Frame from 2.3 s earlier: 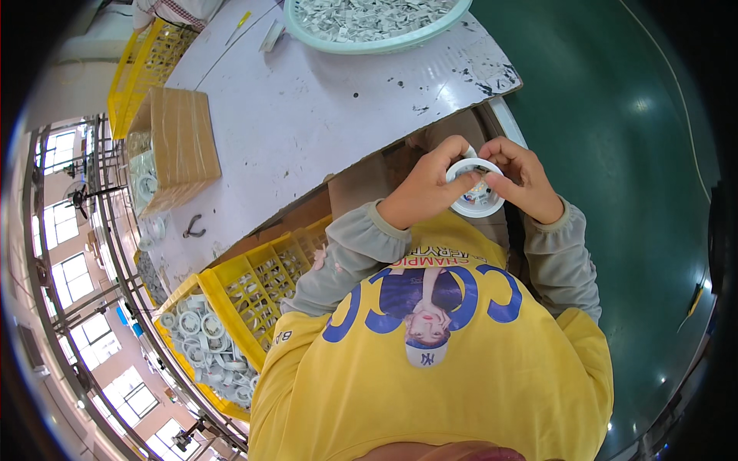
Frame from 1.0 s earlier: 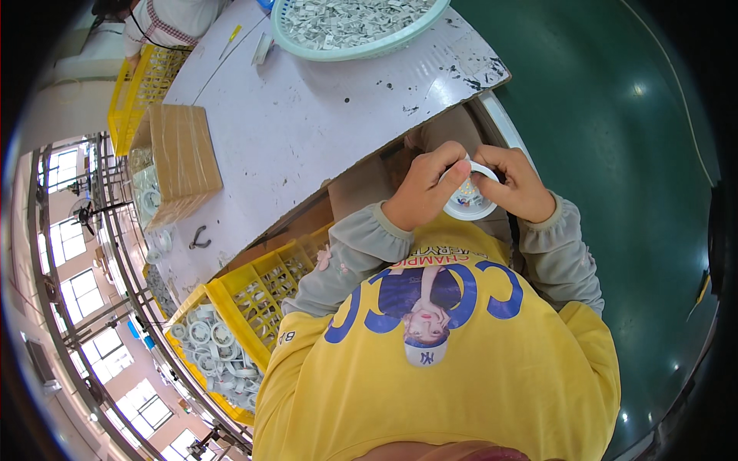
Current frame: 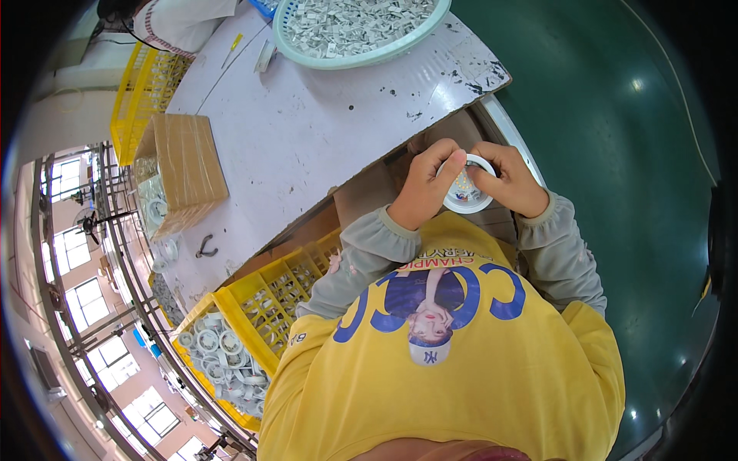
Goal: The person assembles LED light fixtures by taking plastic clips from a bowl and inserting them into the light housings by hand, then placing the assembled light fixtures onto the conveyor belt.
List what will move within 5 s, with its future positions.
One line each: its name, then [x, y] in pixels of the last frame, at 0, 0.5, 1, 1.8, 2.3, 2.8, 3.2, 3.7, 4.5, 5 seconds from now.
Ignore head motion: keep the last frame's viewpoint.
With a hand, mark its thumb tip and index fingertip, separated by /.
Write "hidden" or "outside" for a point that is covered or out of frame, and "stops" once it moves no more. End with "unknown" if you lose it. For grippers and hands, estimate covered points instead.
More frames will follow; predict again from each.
round white light housing with wire: [467, 184] [456, 169] [447, 180] [354, 178] [216, 384] hidden hidden hidden hidden hidden
round white light housing with wire: [265, 56] [265, 56] [265, 56] [265, 56] [265, 56] [265, 56] [276, 51] [256, 83] [415, 127] [364, 152]
left hand: [464, 158]/[461, 171] [438, 147]/[453, 150] [439, 147]/[459, 147] [332, 155]/[347, 158] [212, 375]/[213, 382] [210, 229]/[209, 223] [273, 59]/[273, 55] [251, 85]/[252, 81] [399, 118]/[399, 100] [364, 137]/[390, 116]
right hand: [472, 175]/[473, 175] [480, 163]/[478, 153] [472, 169]/[462, 146] [425, 163]/[412, 140] [403, 174]/[398, 177] [381, 22]/[371, 15] [421, 30]/[412, 19] [384, 29]/[375, 22] [496, 90]/[493, 96] [517, 122]/[509, 124]

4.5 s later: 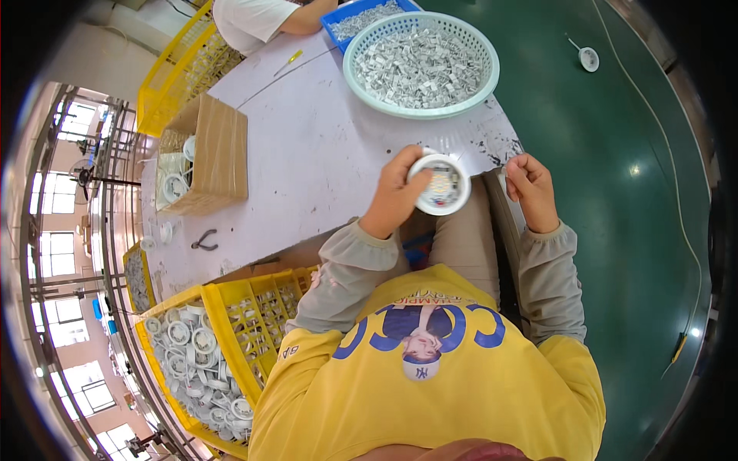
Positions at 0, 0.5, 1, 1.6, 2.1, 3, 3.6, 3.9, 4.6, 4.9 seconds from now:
round white light housing with wire: [439, 184] [395, 195] [418, 201] [456, 220] [463, 214] [462, 209] [453, 205] [452, 209] [465, 217] [470, 230]
small white plastic clip: hidden [512, 203] [503, 209] [515, 211] hidden hidden hidden [488, 191] [485, 195] hidden
left hand: [428, 174]/[431, 159] [398, 183]/[422, 171] [423, 192]/[439, 183] [457, 200]/[465, 202] [464, 191]/[461, 204] [464, 191]/[467, 197] [452, 194]/[456, 190] [453, 203]/[455, 197] [462, 212]/[466, 201] [470, 222]/[466, 219]
right hand: [508, 168]/[505, 172] [520, 196]/[513, 197] [512, 214]/[503, 202] [522, 217]/[520, 207] [484, 212]/[482, 207] [494, 193]/[490, 192] [487, 199]/[484, 195] [489, 196]/[489, 191] [490, 205]/[489, 198] [488, 218]/[485, 211]

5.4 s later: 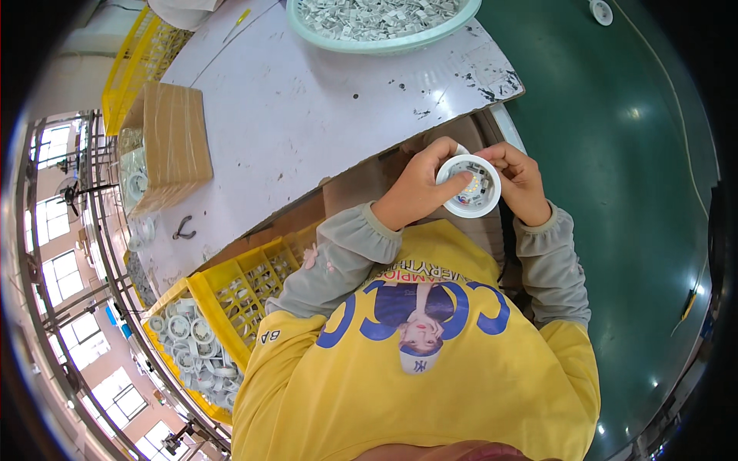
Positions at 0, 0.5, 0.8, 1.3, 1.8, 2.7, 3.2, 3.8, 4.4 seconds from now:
round white light housing with wire: [468, 186] [466, 190] [467, 192] [463, 192] [460, 193] [459, 202] [452, 180] [455, 177] [431, 171]
left hand: [471, 180]/[468, 163] [468, 185]/[465, 172] [466, 185]/[463, 173] [461, 170]/[461, 172] [459, 170]/[454, 174] [457, 176]/[458, 185] [445, 161]/[455, 168] [446, 151]/[470, 151] [430, 155]/[433, 150]
right hand: [485, 166]/[477, 159] [488, 173]/[477, 165] [480, 187]/[474, 170] [473, 185]/[472, 171] [471, 184]/[468, 168] [468, 193]/[473, 188] [484, 179]/[480, 161] [479, 175]/[476, 162] [472, 164]/[461, 154]

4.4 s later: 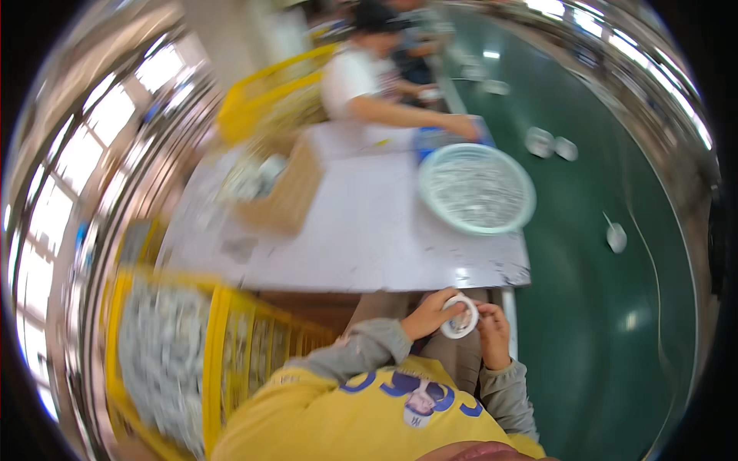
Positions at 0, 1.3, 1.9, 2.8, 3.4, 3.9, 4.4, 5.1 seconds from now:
round white light housing with wire: [617, 237] [617, 237] [623, 255] [606, 249] [533, 294] [435, 343] [422, 340] [436, 327]
left hand: [462, 306]/[464, 305] [400, 316]/[401, 320] [422, 345]/[421, 347] [414, 332]/[416, 330] [397, 324]/[399, 326] [416, 339]/[418, 329] [429, 336]/[434, 327] [448, 325]/[449, 322]
right hand: [486, 320]/[481, 312] [558, 288]/[557, 286] [610, 267]/[635, 252] [609, 266]/[610, 238] [558, 317]/[520, 269] [442, 346]/[440, 335] [448, 339]/[443, 332] [496, 214]/[498, 208]

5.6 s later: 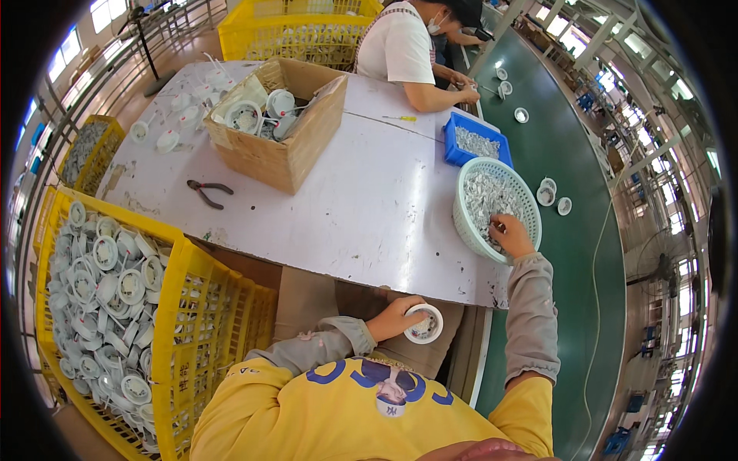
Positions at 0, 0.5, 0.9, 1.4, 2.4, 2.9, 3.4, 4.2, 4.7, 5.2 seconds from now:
round white light housing with wire: [422, 324] [420, 328] [418, 330] [419, 332] [431, 348] [427, 353] [429, 351] [427, 350] [426, 358] [425, 362]
small white plastic clip: hidden [497, 231] [502, 242] [488, 275] hidden hidden hidden hidden hidden [437, 344]
left hand: [427, 317]/[429, 314] [423, 322]/[426, 318] [421, 323]/[425, 319] [422, 325]/[426, 319] [438, 347]/[436, 332] [431, 350]/[430, 338] [432, 350]/[431, 341] [430, 349]/[426, 339] [435, 358]/[431, 349] [430, 364]/[430, 350]
right hand: [494, 230]/[494, 223] [498, 223]/[499, 219] [500, 248]/[504, 239] [490, 279]/[496, 273] [445, 339]/[442, 331] [441, 344]/[436, 338] [446, 347]/[443, 333] [437, 348]/[437, 345] [446, 349]/[436, 350] [441, 350]/[435, 351]

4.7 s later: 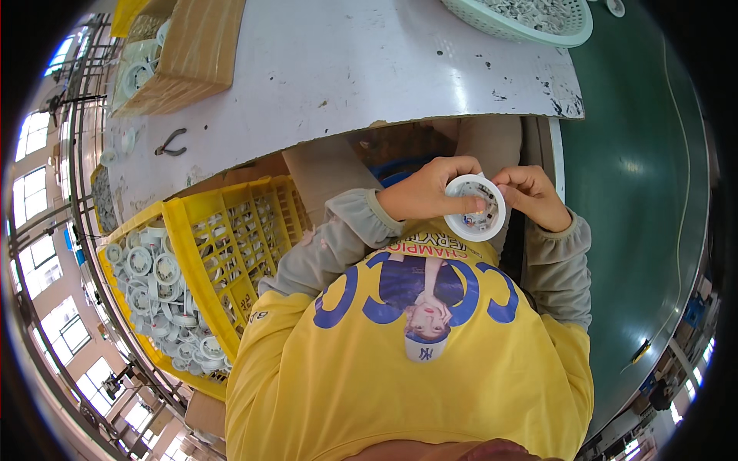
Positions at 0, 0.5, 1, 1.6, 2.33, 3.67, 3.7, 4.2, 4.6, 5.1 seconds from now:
round white light housing with wire: [474, 207] [475, 213] [477, 208] [475, 215] [476, 209] [474, 206] [474, 205] [464, 182] [463, 178] [462, 169]
left hand: [485, 208]/[479, 193] [482, 216]/[479, 194] [484, 210]/[481, 183] [482, 214]/[478, 196] [481, 209]/[478, 193] [480, 181]/[474, 189] [480, 179]/[474, 187] [457, 159]/[466, 170] [455, 149]/[469, 164] [457, 142]/[467, 157]
right hand: [500, 190]/[487, 193] [495, 191]/[487, 194] [494, 190]/[490, 193] [494, 199]/[488, 201] [498, 200]/[487, 198] [485, 198]/[490, 197] [485, 197]/[490, 195] [501, 174]/[490, 158] [487, 172]/[480, 155] [481, 184]/[487, 165]

